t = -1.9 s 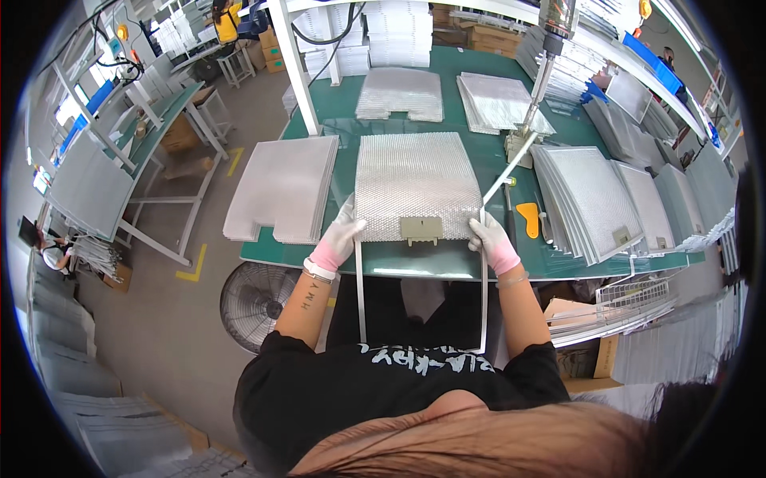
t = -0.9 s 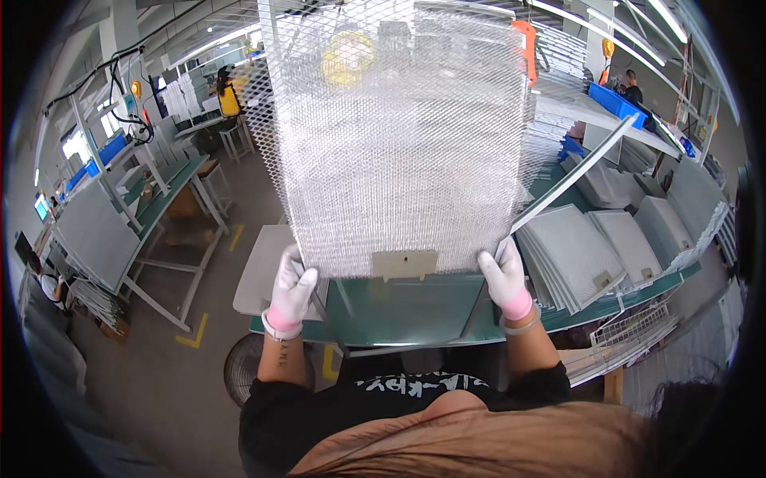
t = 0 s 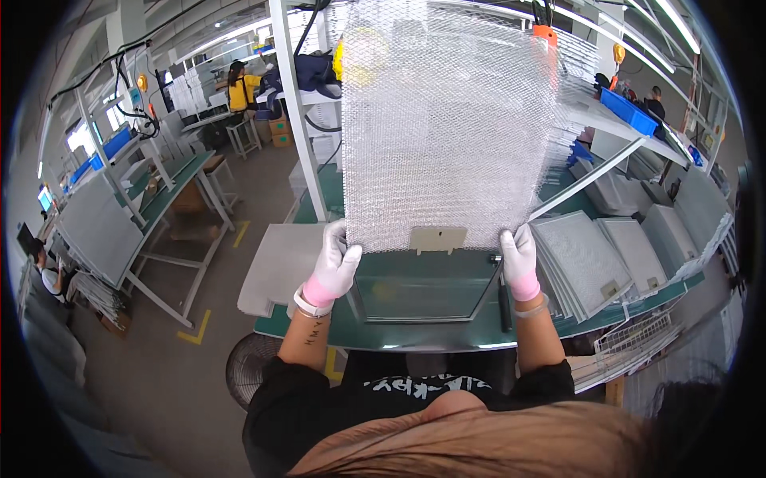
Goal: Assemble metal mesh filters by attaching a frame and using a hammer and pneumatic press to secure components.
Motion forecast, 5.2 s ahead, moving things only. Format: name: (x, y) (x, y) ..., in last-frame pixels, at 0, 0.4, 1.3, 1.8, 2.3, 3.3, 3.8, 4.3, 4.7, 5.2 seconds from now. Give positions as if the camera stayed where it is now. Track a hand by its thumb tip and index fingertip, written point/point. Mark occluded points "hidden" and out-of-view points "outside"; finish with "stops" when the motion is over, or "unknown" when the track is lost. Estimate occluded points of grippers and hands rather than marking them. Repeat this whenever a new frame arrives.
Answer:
layered mesh panel with latch: (445, 131) (442, 132) (427, 180) (428, 212) (422, 264) (428, 270) (429, 353) (427, 341) (428, 271) (428, 360)
aluminium frame strip: (486, 290) (484, 285) (498, 246) (491, 275) (496, 268) (498, 284) (490, 315) (488, 305) (496, 268) (488, 318)
left hand: (359, 247)/(351, 224) (353, 245)/(347, 226) (364, 263)/(360, 244) (361, 232)/(357, 213) (366, 282)/(364, 269) (359, 246)/(361, 230) (363, 360)/(400, 349) (367, 329)/(406, 330) (353, 261)/(353, 253) (374, 347)/(395, 333)
right hand: (505, 231)/(501, 219) (498, 234)/(499, 218) (482, 257)/(482, 243) (493, 231)/(498, 235) (476, 276)/(476, 267) (505, 241)/(500, 236) (512, 357)/(511, 349) (512, 333)/(510, 334) (502, 248)/(498, 246) (516, 357)/(505, 344)

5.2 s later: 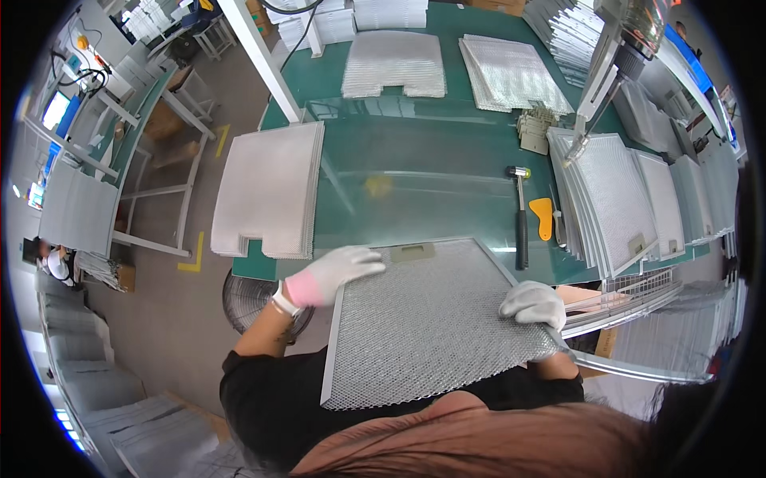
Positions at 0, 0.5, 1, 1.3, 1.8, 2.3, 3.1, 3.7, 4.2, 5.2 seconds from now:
layered mesh panel with latch: (425, 320) (416, 283) (421, 178) (415, 205) (420, 209) (418, 216) (393, 244) (393, 224) (393, 218) (389, 225)
aluminium frame strip: (503, 272) (501, 247) (503, 211) (503, 225) (513, 234) (524, 231) (368, 189) (371, 152) (372, 151) (321, 160)
left hand: (364, 290)/(388, 272) (365, 252)/(362, 241) (346, 216)/(343, 190) (317, 191)/(313, 184) (312, 181)/(307, 157) (313, 182)/(308, 157) (331, 197)/(274, 171) (336, 159)/(289, 145) (308, 159)/(281, 141) (303, 170)/(299, 149)
right hand: (528, 342)/(519, 317) (539, 272)/(531, 260) (523, 131)/(521, 150) (532, 168)/(529, 180) (532, 187)/(580, 137) (556, 190)/(528, 155) (460, 214)/(403, 193) (462, 190)/(397, 156) (459, 184)/(396, 153) (354, 184)/(358, 161)

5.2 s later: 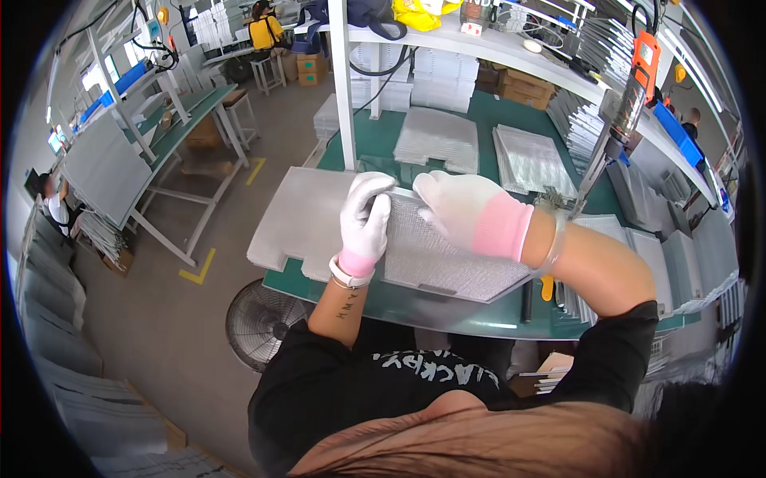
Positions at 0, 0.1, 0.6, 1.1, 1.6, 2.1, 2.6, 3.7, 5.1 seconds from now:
layered mesh panel with latch: (445, 251) (445, 251) (447, 256) (479, 221) (437, 224) (440, 227) (439, 227) (424, 257) (596, 269)
aluminium frame strip: (405, 192) (404, 191) (407, 196) (519, 204) (449, 194) (455, 204) (455, 202) (448, 182) (590, 280)
black-handled mallet: (528, 296) (528, 296) (528, 296) (527, 280) (600, 277) (595, 286) (655, 270) (533, 270) (533, 270)
fine notched mesh sheet: (299, 219) (299, 219) (299, 219) (299, 219) (299, 219) (299, 219) (299, 219) (299, 219) (320, 217)
left hand: (387, 197)/(390, 180) (385, 197)/(390, 180) (392, 206)/(389, 184) (491, 186)/(515, 177) (535, 267)/(548, 234) (542, 262)/(529, 255) (540, 265)/(530, 256) (340, 190)/(372, 198) (329, 269)/(299, 245)
right hand: (426, 215)/(431, 200) (428, 210)/(434, 197) (437, 224)/(440, 199) (522, 294)/(537, 279) (583, 322)/(602, 292) (603, 339)/(613, 297) (627, 329)/(653, 289) (517, 299)/(517, 281) (631, 311)/(636, 318)

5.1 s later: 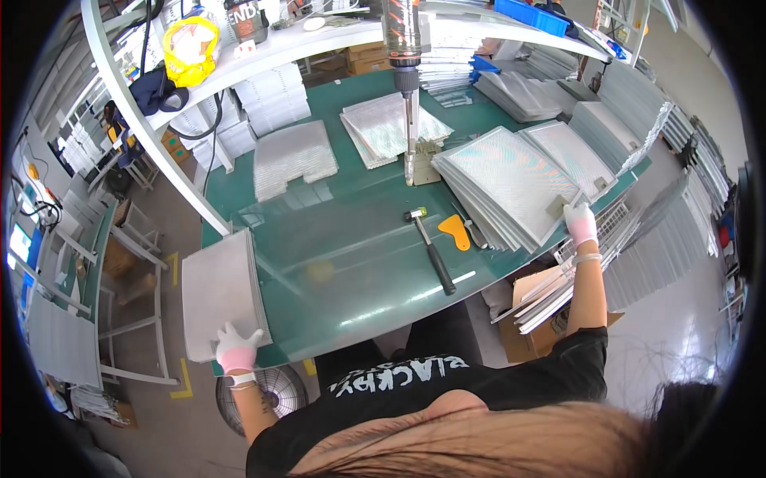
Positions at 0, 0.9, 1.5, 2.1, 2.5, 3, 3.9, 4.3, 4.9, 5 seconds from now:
fine notched mesh sheet: (223, 293) (334, 257) (337, 258) (337, 258) (337, 258) (337, 258) hidden hidden hidden hidden
coarse notched mesh sheet: (293, 158) (293, 158) (292, 153) (294, 152) (278, 143) (313, 218) (339, 260) (341, 261) (346, 257) (346, 257)
left hand: (255, 334)/(222, 327) (320, 218)/(306, 217) (279, 184)/(259, 180) (260, 155)/(259, 150) (235, 171)/(235, 164) (284, 301)/(277, 286) (316, 312)/(291, 297) (311, 312)/(295, 290) (318, 311)/(312, 291) (320, 311)/(313, 291)
right hand: (566, 205)/(577, 207) (378, 266)/(366, 248) (373, 268)/(362, 249) (375, 268)/(364, 249) (375, 263)/(363, 246) (408, 247)/(396, 232) (393, 285)/(397, 251) (394, 281)/(397, 256) (386, 137)/(406, 115) (390, 138)/(407, 115)

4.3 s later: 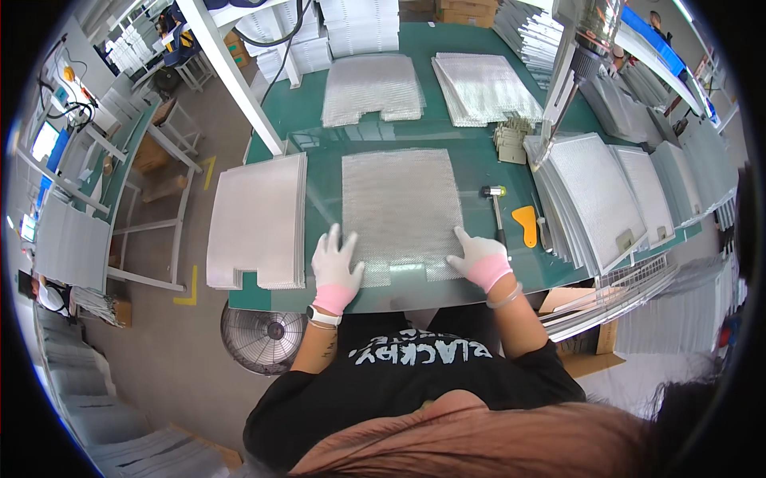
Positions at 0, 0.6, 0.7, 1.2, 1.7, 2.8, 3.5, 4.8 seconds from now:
shiny notched mesh sheet: (483, 88) (482, 85) (489, 78) (482, 44) (370, 168) (405, 210) (414, 245) (404, 246)
grey-green latch: hidden hidden hidden hidden hidden hidden (516, 134) (415, 325)
left hand: (356, 261)/(345, 233) (364, 262)/(363, 239) (365, 263)/(365, 239) (366, 260)/(364, 235) (370, 248)/(360, 223) (380, 244)/(357, 214) (402, 338)/(404, 317) (405, 315)/(413, 320)
right hand: (454, 254)/(463, 229) (483, 99)/(508, 84) (487, 102)/(510, 85) (488, 75)/(518, 72) (411, 294)/(425, 246) (452, 238)/(462, 213) (507, 154)/(508, 145) (441, 305)/(432, 311)

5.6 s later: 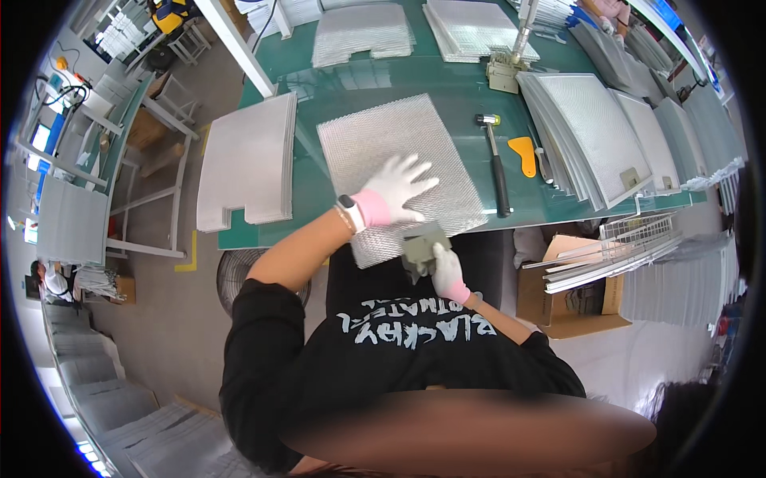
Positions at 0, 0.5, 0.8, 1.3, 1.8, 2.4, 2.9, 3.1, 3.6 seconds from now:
shiny notched mesh sheet: (399, 173) (405, 197) (409, 199) (409, 204) (409, 182) (397, 125) stops
grey-green latch: (424, 251) (460, 258) (458, 260) (457, 262) (449, 231) (406, 171) stops
aluminium frame strip: hidden hidden hidden hidden hidden (596, 248) (459, 232) (484, 284) (481, 242)
left hand: (424, 214)/(436, 182) (447, 242)/(455, 210) (448, 246)/(457, 215) (444, 251)/(455, 223) (421, 199)/(429, 169) (432, 239)/(448, 212) (228, 204)/(259, 195) (177, 202)/(205, 202) (352, 217)/(328, 190)
right hand: (436, 247)/(423, 255) (465, 246)/(454, 250) (464, 247)/(452, 249) (458, 246)/(452, 244) (510, 239)/(510, 243) (506, 254)/(503, 255) (607, 244)/(595, 239) (658, 257)/(651, 256) (477, 125)/(470, 132)

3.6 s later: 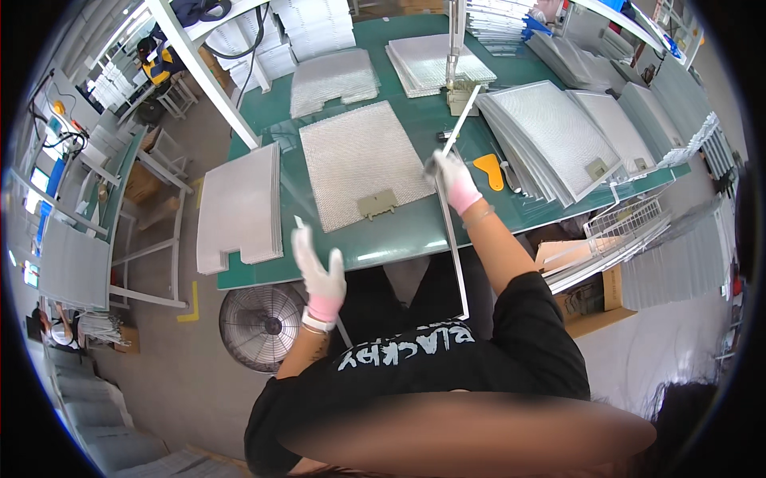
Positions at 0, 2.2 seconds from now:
shiny notched mesh sheet: (364, 163) (347, 164)
grey-green latch: (377, 203) (362, 201)
left hand: (333, 251)/(308, 228) (382, 214)/(393, 205)
right hand: (437, 151)/(433, 159) (410, 171)/(407, 177)

